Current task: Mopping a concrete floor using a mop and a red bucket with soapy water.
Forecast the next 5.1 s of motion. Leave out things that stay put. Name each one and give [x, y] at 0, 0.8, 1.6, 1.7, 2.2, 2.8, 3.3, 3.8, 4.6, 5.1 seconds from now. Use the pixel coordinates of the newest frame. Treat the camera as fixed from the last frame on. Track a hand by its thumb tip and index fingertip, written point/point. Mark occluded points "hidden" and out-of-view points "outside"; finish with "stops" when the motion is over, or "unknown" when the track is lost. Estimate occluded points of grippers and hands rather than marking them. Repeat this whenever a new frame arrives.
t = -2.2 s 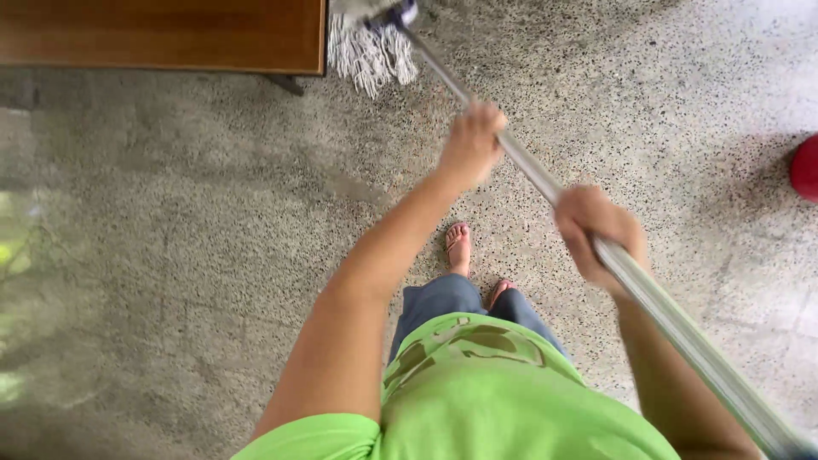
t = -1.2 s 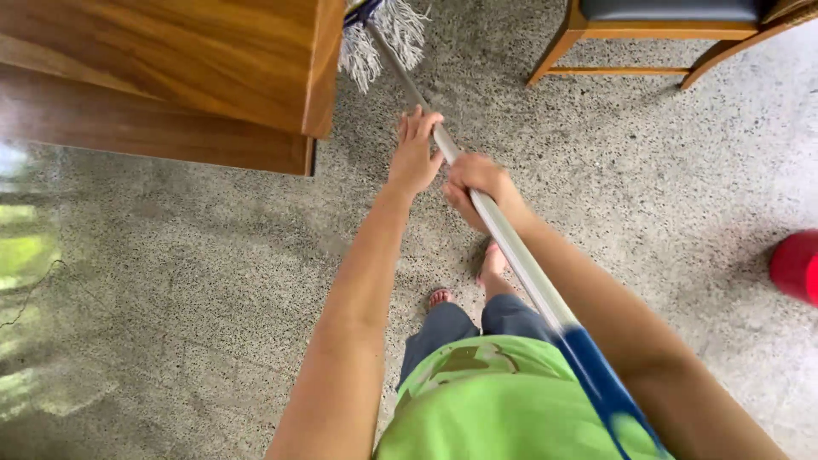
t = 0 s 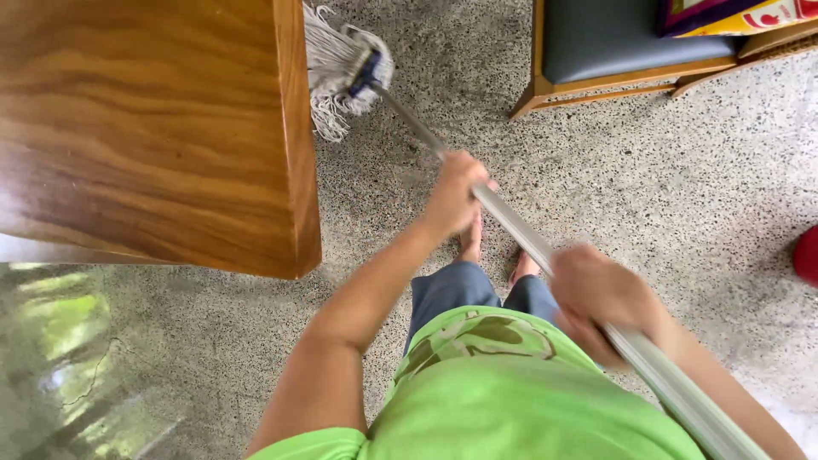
string mop with silver handle: [501, 212] [442, 103] [449, 96] [454, 108] [537, 276] [514, 162] [532, 388] [506, 344] [521, 412] [330, 350]
left hand: [494, 189]/[483, 187] [411, 108]/[411, 74] [435, 81]/[430, 51] [438, 87]/[436, 56] [578, 331]/[579, 321] [490, 122]/[502, 109] [516, 327]/[519, 321] [491, 274]/[485, 273] [510, 432]/[505, 420] [366, 292]/[351, 284]
right hand: [557, 301]/[569, 313] [449, 157]/[455, 148] [459, 154]/[464, 151] [465, 170]/[470, 167] outside [523, 224]/[524, 229] outside [543, 418]/[547, 418] outside [331, 316]/[335, 296]

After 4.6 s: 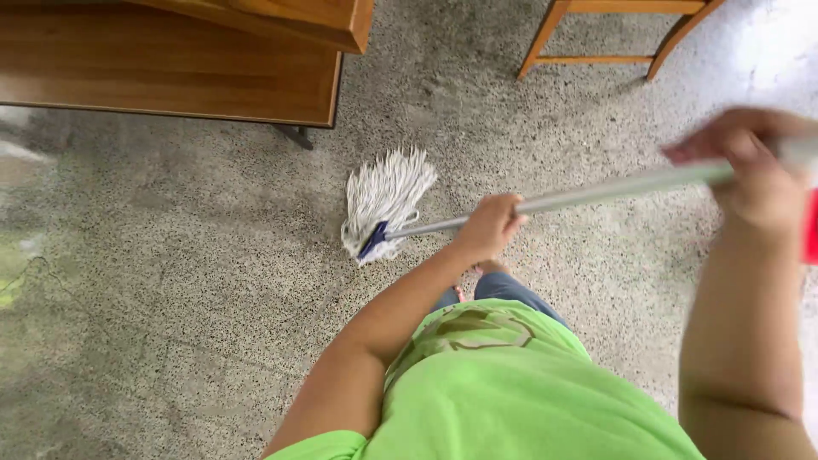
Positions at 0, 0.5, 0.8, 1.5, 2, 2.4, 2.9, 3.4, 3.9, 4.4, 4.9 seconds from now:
string mop with silver handle: [537, 204] [380, 65] [330, 36] [325, 13] outside stops
wooden wicker-back chair with colorful tote bag: [620, 15] [620, 15] [620, 15] [620, 15] [620, 15] [620, 15] [620, 15] outside outside outside outside
left hand: [526, 220]/[521, 209] [389, 124]/[376, 114] [354, 109]/[339, 102] [358, 75]/[333, 60] [462, 84]/[457, 60] [634, 38]/[639, 27] outside outside outside outside outside
right hand: [735, 142]/[713, 159] [381, 57]/[384, 51] [330, 33]/[335, 29] [338, 20]/outside [475, 36]/[476, 42] [705, 45]/[692, 55] outside outside outside outside outside

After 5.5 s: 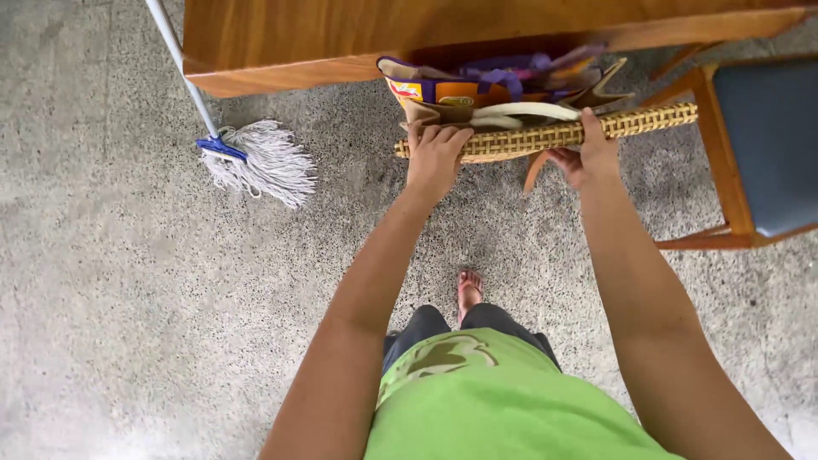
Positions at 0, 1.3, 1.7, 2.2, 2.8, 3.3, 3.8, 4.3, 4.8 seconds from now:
string mop with silver handle: [194, 96] [257, 59] [333, 234] [359, 369] [315, 248] [282, 380] [282, 358] [275, 389] [255, 437]
wooden wicker-back chair with colorful tote bag: [524, 115] [364, 156] stops
left hand: [457, 154]/[468, 128] [220, 86]/[176, 42] [287, 239]/[286, 220] [317, 369]/[325, 361] [267, 225]/[291, 207] [247, 374]/[254, 372] [248, 354]/[250, 350] [239, 388]/[247, 384] [234, 441]/[234, 443]
right hand: [586, 108]/[585, 116] outside [229, 294]/[249, 306] outside [174, 320]/[179, 321] outside outside outside outside

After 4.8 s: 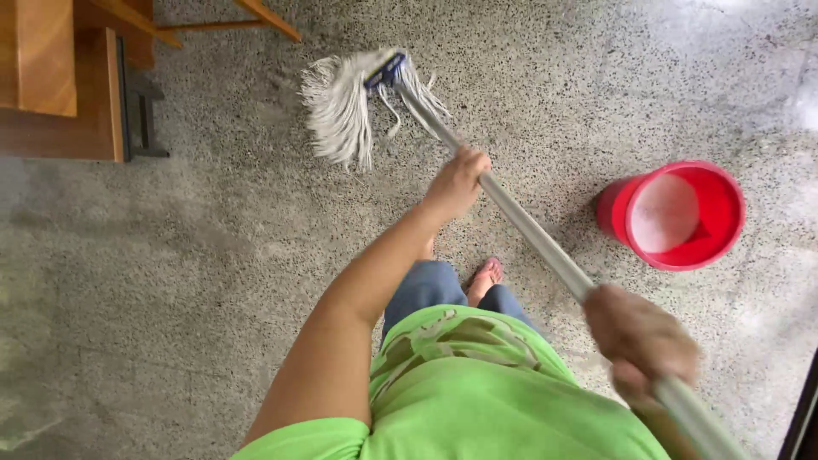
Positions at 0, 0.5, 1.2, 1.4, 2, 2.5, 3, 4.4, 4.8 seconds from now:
string mop with silver handle: [505, 202] [422, 74] [410, 67] [456, 126] [505, 221] [572, 279] [539, 160] [716, 345] [761, 189]
left hand: [483, 176]/[483, 173] [401, 75]/[415, 39] [408, 56]/[415, 40] [444, 105]/[459, 95] [497, 185]/[501, 180] [547, 268]/[563, 259] [524, 127]/[544, 122] [698, 325]/[734, 322] [696, 155]/[726, 147]
right hand: [625, 374]/[623, 366] [417, 112]/[426, 115] [400, 106]/[407, 110] [460, 181]/[462, 185] [510, 303]/[512, 295] [594, 403]/[593, 406] [536, 224]/[537, 227] unknown

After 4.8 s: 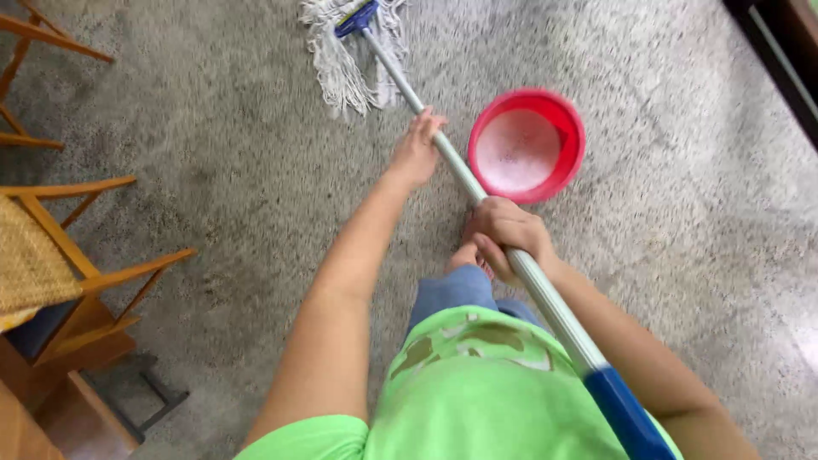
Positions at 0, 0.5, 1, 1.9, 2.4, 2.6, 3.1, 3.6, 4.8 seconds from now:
string mop with silver handle: [458, 166] [615, 155] [647, 99] [732, 17] outside outside outside outside outside
left hand: [438, 143]/[447, 124] [583, 164]/[593, 147] [561, 95]/[576, 58] [641, 27]/outside outside outside outside outside outside
right hand: [483, 238]/[486, 241] [810, 316]/[801, 327] [758, 146]/[768, 150] outside outside outside outside outside outside

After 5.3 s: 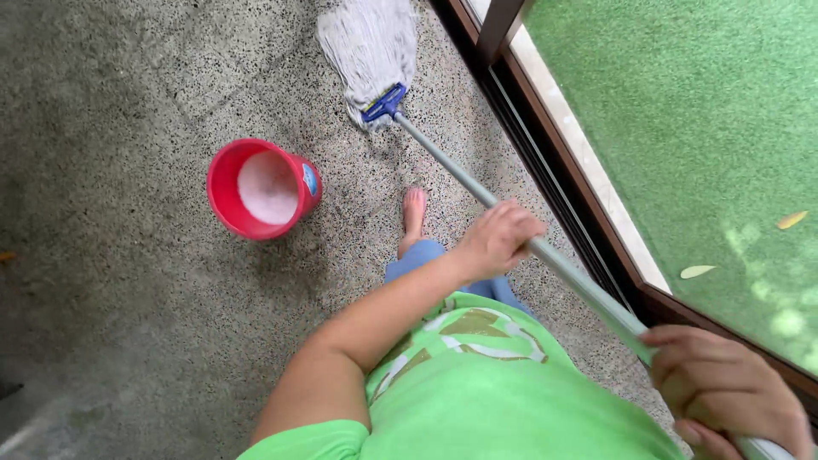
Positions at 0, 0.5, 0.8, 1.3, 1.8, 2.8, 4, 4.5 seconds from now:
string mop with silver handle: [543, 252] [426, 171] [486, 268] [356, 194] [563, 340] [555, 225] [549, 395] [456, 311]
left hand: [526, 240]/[535, 222] [399, 148]/[408, 133] [478, 252]/[480, 240] [343, 167]/[342, 153] [545, 314]/[554, 301] [504, 193]/[522, 165] [524, 338]/[522, 331] [424, 257]/[424, 244]
right hand: [661, 405]/[677, 410] [447, 233]/[454, 232] [594, 399]/[598, 398] [372, 257]/[375, 255] outside [591, 307]/[595, 302] outside [504, 408]/[504, 402]

